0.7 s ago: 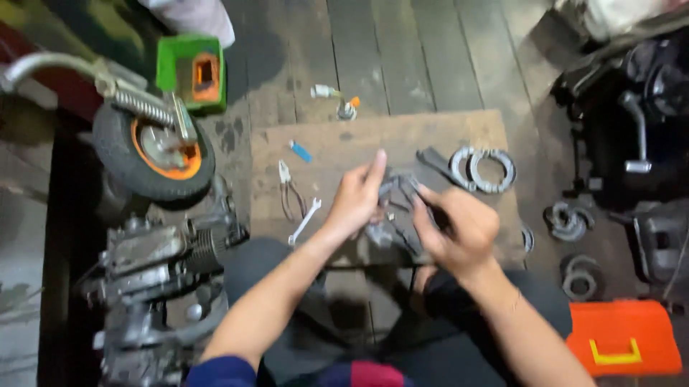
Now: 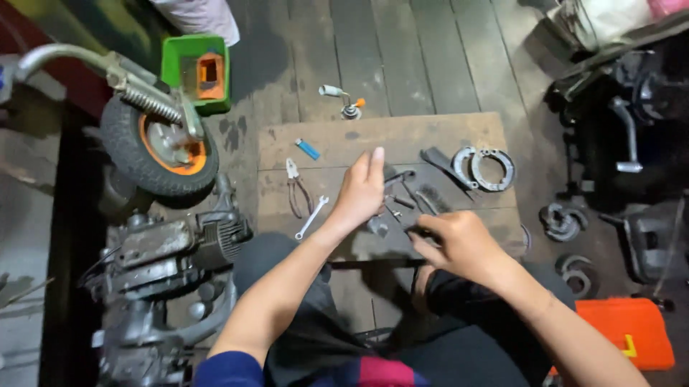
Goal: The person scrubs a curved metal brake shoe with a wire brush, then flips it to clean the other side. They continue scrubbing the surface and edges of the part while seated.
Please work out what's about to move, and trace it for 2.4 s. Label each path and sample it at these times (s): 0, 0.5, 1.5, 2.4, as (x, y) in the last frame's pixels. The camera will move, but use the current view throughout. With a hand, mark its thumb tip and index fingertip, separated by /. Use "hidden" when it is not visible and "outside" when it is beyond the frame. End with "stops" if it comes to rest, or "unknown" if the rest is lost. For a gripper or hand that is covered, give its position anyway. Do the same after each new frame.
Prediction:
small dark-handled wire brush: (420, 231) (413, 196) (412, 200) (415, 234)
right hand: (413, 237)/(424, 233) (420, 219)/(424, 218) (412, 218)/(417, 213) (416, 242)/(412, 236)

